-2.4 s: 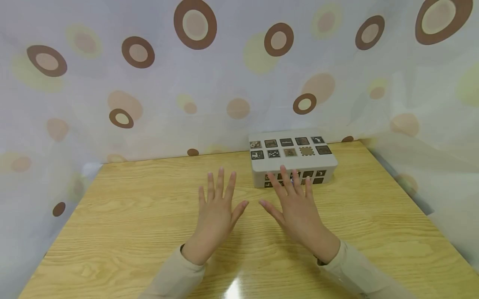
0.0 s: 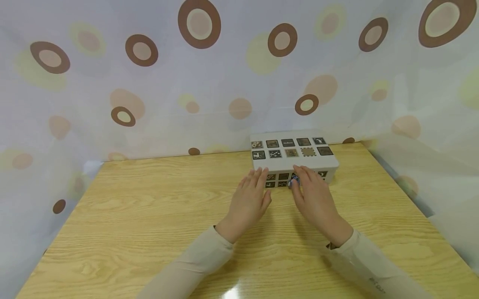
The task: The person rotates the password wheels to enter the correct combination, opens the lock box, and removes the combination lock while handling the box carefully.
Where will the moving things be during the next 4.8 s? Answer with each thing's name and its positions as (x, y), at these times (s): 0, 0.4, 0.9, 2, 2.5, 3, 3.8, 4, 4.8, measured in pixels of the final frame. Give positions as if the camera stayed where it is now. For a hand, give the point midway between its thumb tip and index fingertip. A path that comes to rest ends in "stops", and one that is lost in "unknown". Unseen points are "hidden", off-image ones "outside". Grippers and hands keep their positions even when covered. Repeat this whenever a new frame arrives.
left hand: (273, 178) (275, 179) (278, 178) (281, 180) (284, 180) (286, 181) (291, 183) stops
right hand: (297, 173) (300, 174) (302, 175) (305, 178) (305, 179) (306, 180) (304, 182) stops

